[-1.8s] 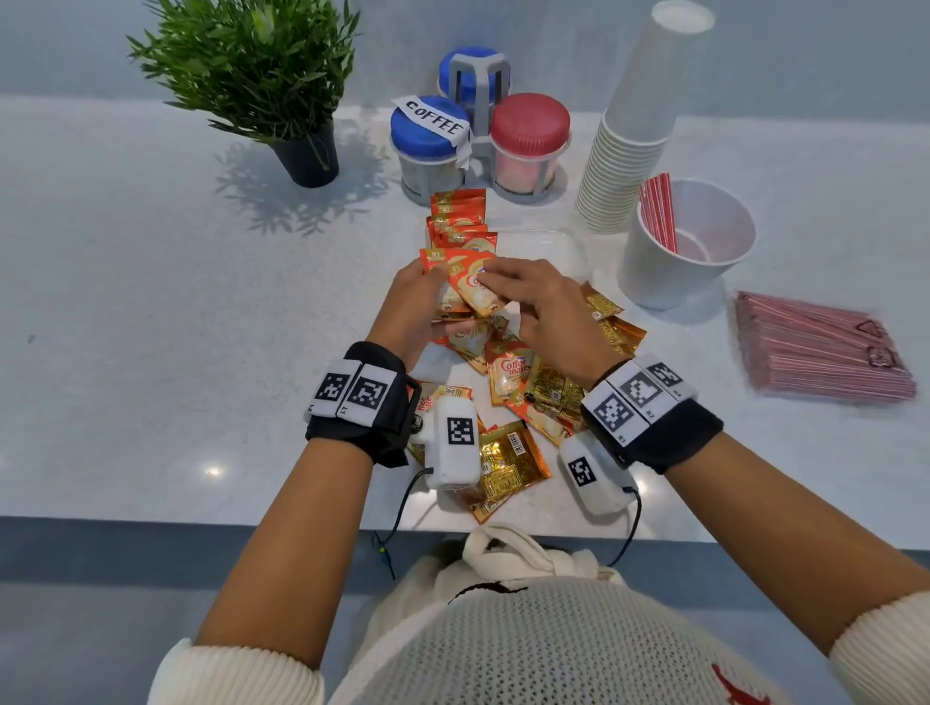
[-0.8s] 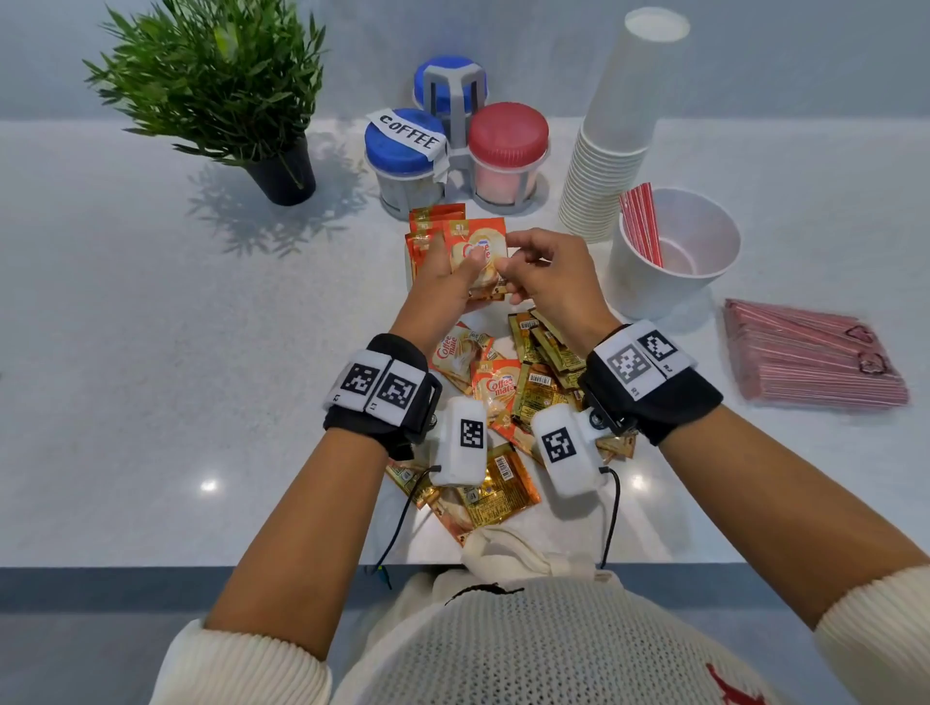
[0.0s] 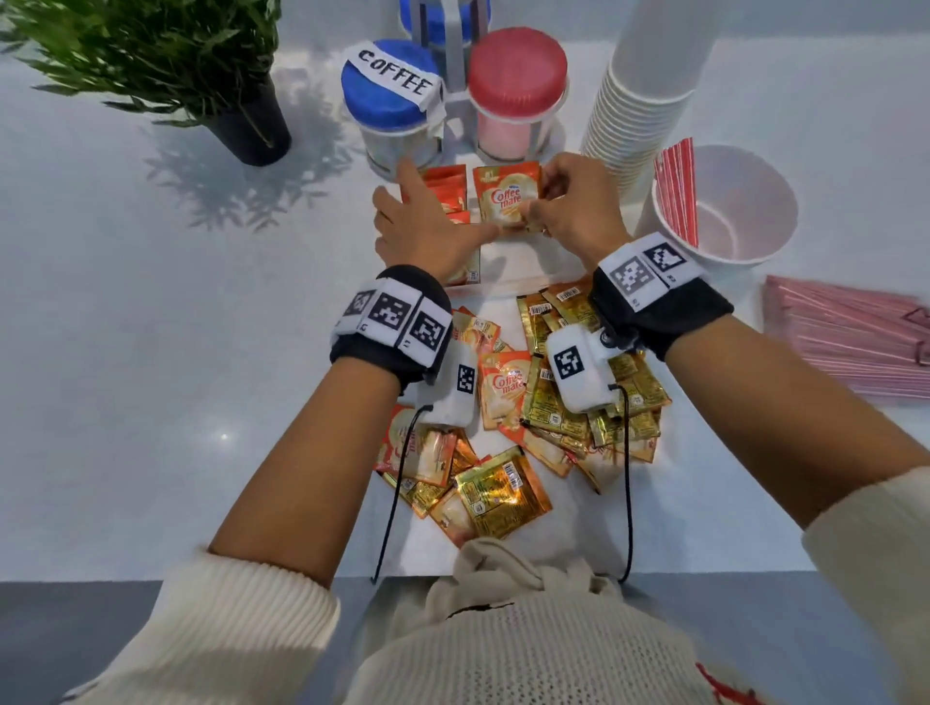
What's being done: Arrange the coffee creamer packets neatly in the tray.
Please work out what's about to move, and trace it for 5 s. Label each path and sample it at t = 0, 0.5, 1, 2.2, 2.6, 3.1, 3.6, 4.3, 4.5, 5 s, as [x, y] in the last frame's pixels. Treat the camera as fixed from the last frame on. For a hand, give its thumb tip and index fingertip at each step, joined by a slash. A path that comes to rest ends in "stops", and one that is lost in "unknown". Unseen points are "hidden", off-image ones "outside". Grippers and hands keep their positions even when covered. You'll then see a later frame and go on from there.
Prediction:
orange creamer packet bunch: hidden hidden hidden [408, 269] [376, 293] [364, 307] [373, 342] [356, 326] [377, 303] [484, 259]
left hand: [501, 221]/[403, 159] [482, 239]/[399, 160] [478, 219]/[399, 159] [405, 254]/[406, 248] [371, 268]/[385, 264] [362, 294]/[362, 275] [379, 330]/[376, 310] [359, 313]/[365, 290] [375, 289]/[382, 261] [488, 235]/[473, 206]
right hand: [524, 206]/[531, 190] [516, 191]/[522, 210] [524, 174]/[529, 194] [460, 295]/[460, 300] [460, 357]/[490, 321] [445, 270]/[451, 277] [416, 331]/[426, 355] [449, 337]/[458, 347] [482, 287]/[494, 294] [500, 251]/[508, 253]

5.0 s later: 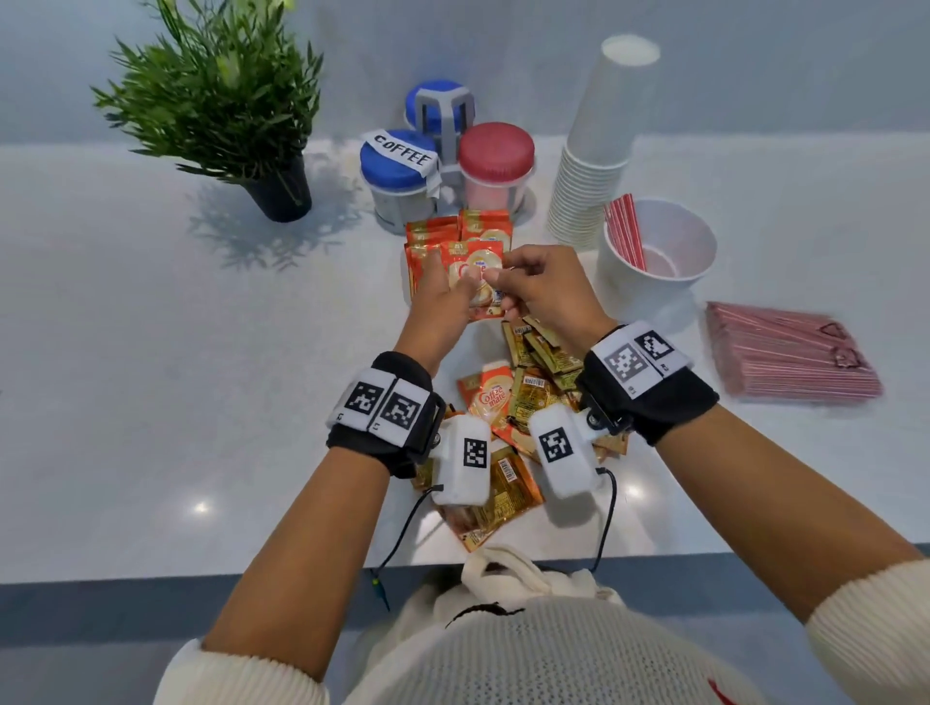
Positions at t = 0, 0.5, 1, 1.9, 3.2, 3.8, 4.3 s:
orange creamer packet bunch: [474, 278] [510, 226] [488, 269] [487, 271] [492, 247] stops
orange creamer packet bunch: hidden hidden hidden hidden hidden [402, 327] [363, 331]
gold foil packet bunch: [434, 443] [434, 443] [434, 443] [434, 443] [430, 409] [425, 376] [418, 377]
left hand: [476, 259]/[464, 241] [474, 220]/[452, 195] [481, 263]/[431, 220] [489, 279]/[437, 214] [391, 366]/[401, 371] [385, 337]/[386, 325] [345, 330]/[353, 312]
right hand: [487, 273]/[493, 278] [521, 214]/[540, 208] [500, 248]/[503, 238] [505, 260]/[494, 231] [432, 412]/[435, 375] [440, 356]/[418, 345] [444, 387]/[418, 355]

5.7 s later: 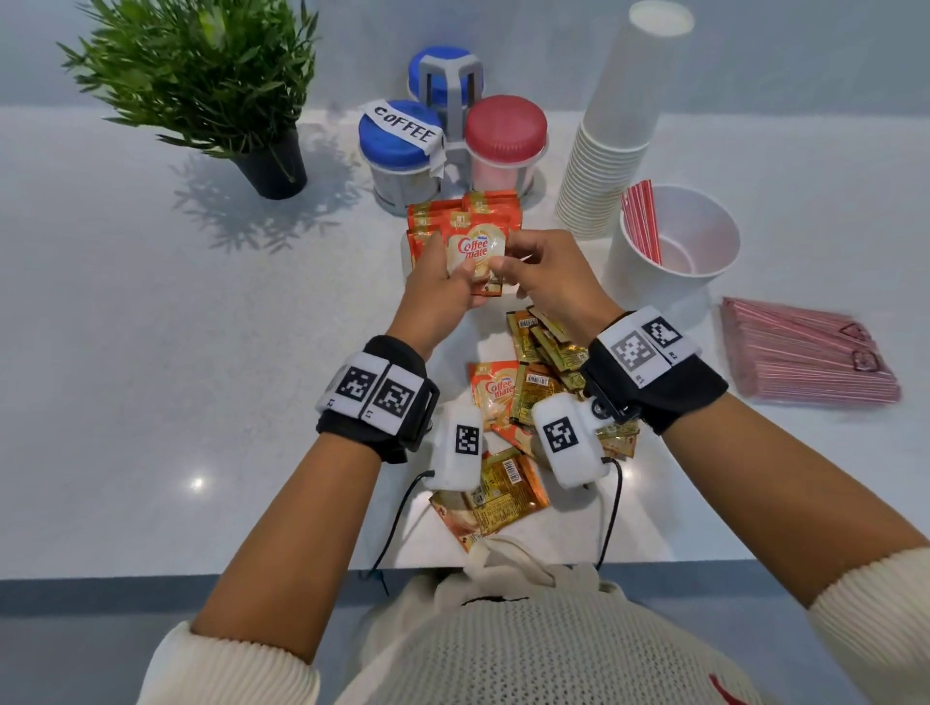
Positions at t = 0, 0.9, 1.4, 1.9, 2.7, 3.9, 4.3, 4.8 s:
orange creamer packet bunch: [475, 256] [503, 251] [500, 268] stops
orange creamer packet bunch: [494, 387] [494, 387] [494, 387] [494, 387] [486, 395] [419, 374] [399, 355] [458, 332]
single orange creamer packet: [455, 516] [455, 516] [455, 516] [455, 516] [455, 516] [454, 500] [448, 443] [457, 439]
gold foil packet: [504, 488] [504, 488] [504, 488] [504, 488] [504, 488] [483, 481] [464, 412] [486, 326]
left hand: [472, 256]/[469, 229] [482, 256]/[413, 198] [484, 262]/[422, 198] [488, 263]/[425, 198] [446, 316]/[450, 313] [430, 376]/[430, 361] [405, 356]/[405, 338] [452, 321]/[452, 310]
right hand: [490, 259]/[487, 263] [523, 252]/[520, 251] [510, 244]/[510, 218] [509, 245]/[508, 205] [484, 412]/[484, 361] [487, 507]/[461, 459] [466, 420]/[468, 413] [505, 316]/[509, 326]

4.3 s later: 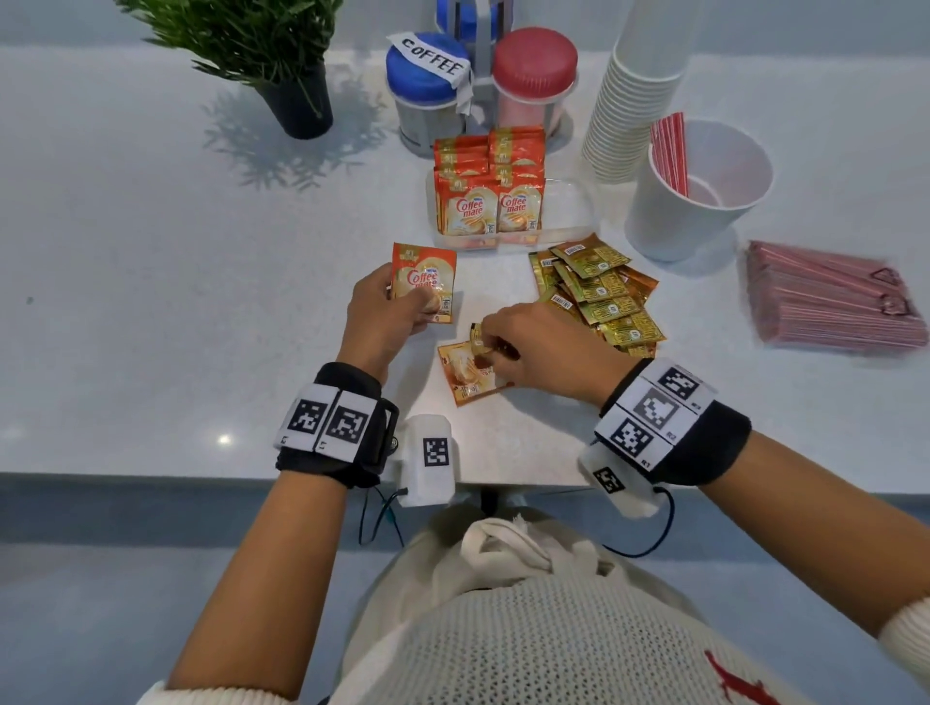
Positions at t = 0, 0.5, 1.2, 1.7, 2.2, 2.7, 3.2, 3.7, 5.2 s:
orange creamer packet bunch: [423, 282] [481, 259] [447, 254] [425, 260] [443, 254] [449, 237] [503, 233] [525, 189] [515, 207]
single orange creamer packet: [468, 372] [476, 368] [476, 368] [479, 377] [481, 311] [489, 275] [513, 236] hidden hidden
gold foil packet: [484, 345] [508, 259] hidden hidden hidden hidden hidden hidden hidden
left hand: [429, 286]/[428, 269] [475, 249]/[475, 241] [445, 255]/[442, 238] [424, 261]/[422, 247] [440, 263]/[444, 244] [464, 263]/[455, 234] [493, 219]/[492, 200] [514, 179]/[510, 153] [489, 213]/[454, 155]
right hand: [486, 349]/[487, 344] [528, 248]/[532, 255] [480, 321]/[478, 306] [470, 376]/[480, 348] [503, 287]/[495, 297] [492, 257]/[507, 238] [521, 221]/[539, 211] [532, 201]/[539, 195] [517, 207]/[520, 186]

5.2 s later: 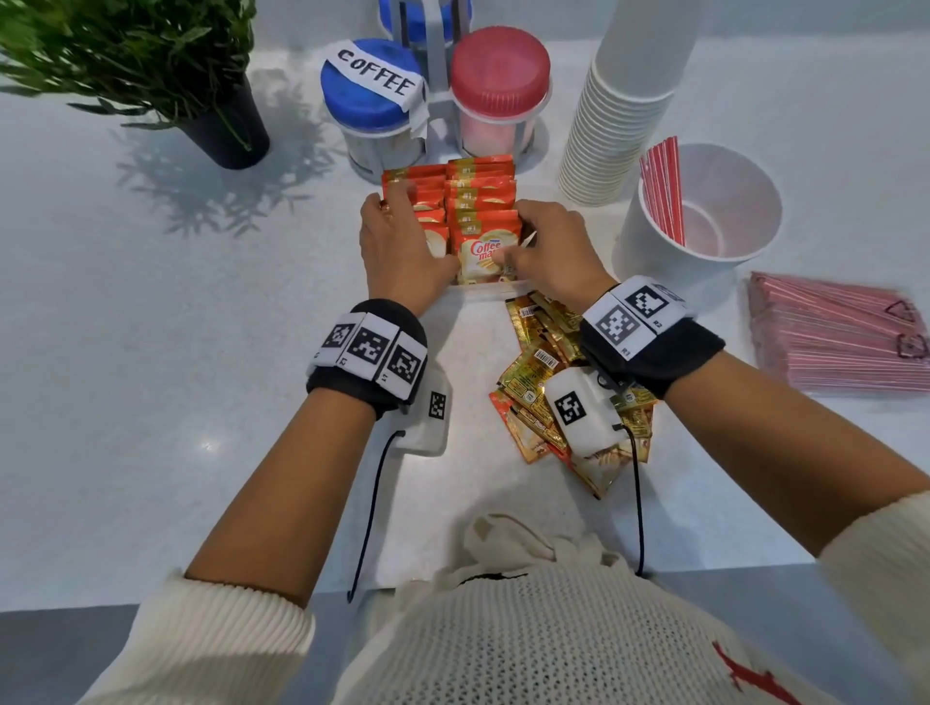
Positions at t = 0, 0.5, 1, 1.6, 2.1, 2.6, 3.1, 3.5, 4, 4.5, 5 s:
orange creamer packet bunch: [487, 247] [480, 249] [484, 249] [481, 249] [437, 270] stops
orange creamer packet bunch: hidden hidden hidden hidden hidden hidden [552, 294] [576, 274] [598, 247] [536, 251] [505, 246]
left hand: [458, 255]/[412, 189] [472, 254]/[406, 172] [470, 252]/[423, 166] [478, 264]/[413, 167] [435, 271]/[363, 223] [375, 271]/[337, 248] [395, 262]/[349, 216] [495, 265]/[495, 247] [577, 256]/[572, 252] [546, 273]/[541, 244] [511, 258]/[510, 228]
right hand: [490, 249]/[492, 221] [480, 250]/[493, 177] [480, 243]/[505, 143] [472, 244]/[502, 148] [534, 241]/[540, 180] [506, 277]/[507, 222] [547, 319]/[563, 285] [595, 269]/[585, 268] [636, 268]/[640, 279] [578, 311]/[585, 287] [602, 295]/[588, 297]

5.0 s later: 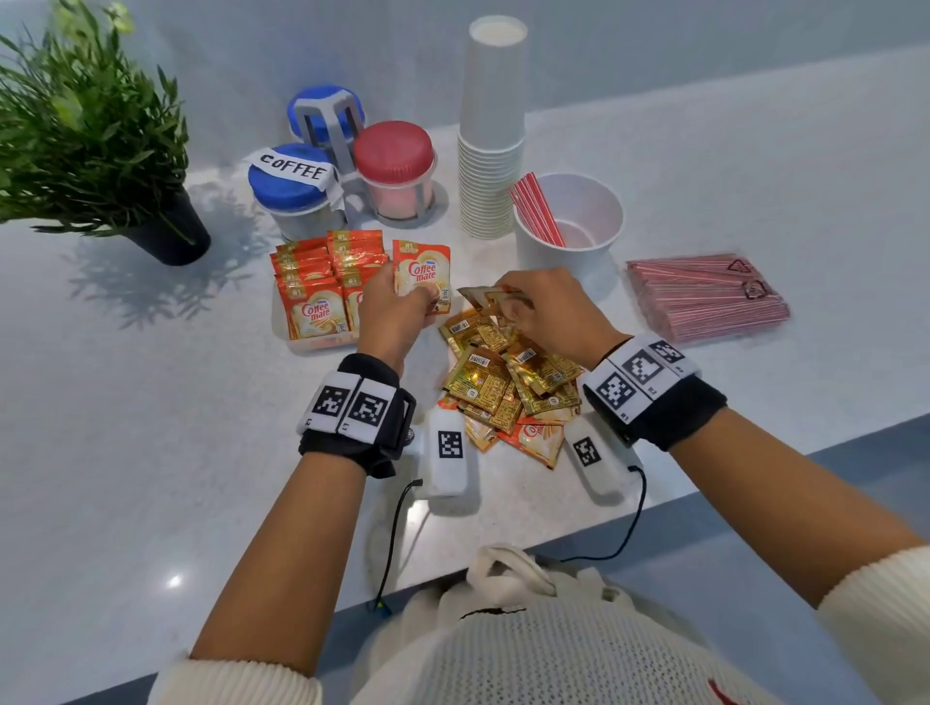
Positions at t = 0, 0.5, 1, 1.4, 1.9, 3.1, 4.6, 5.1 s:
orange creamer packet bunch: [423, 275] [473, 291] [445, 263] [436, 260] [423, 245] [409, 254] stops
left hand: [429, 282]/[424, 261] [477, 308]/[468, 284] [424, 275]/[400, 254] [386, 252]/[409, 252] [414, 252]/[407, 227] [386, 264]/[357, 224] [394, 225]/[377, 189] [454, 330]/[454, 339]
right hand: [508, 296]/[500, 302] [482, 283]/[496, 258] [501, 248]/[494, 238] [465, 270]/[463, 257] [436, 250]/[443, 236] [421, 246]/[419, 233] [423, 229]/[414, 187] [477, 375]/[482, 354]

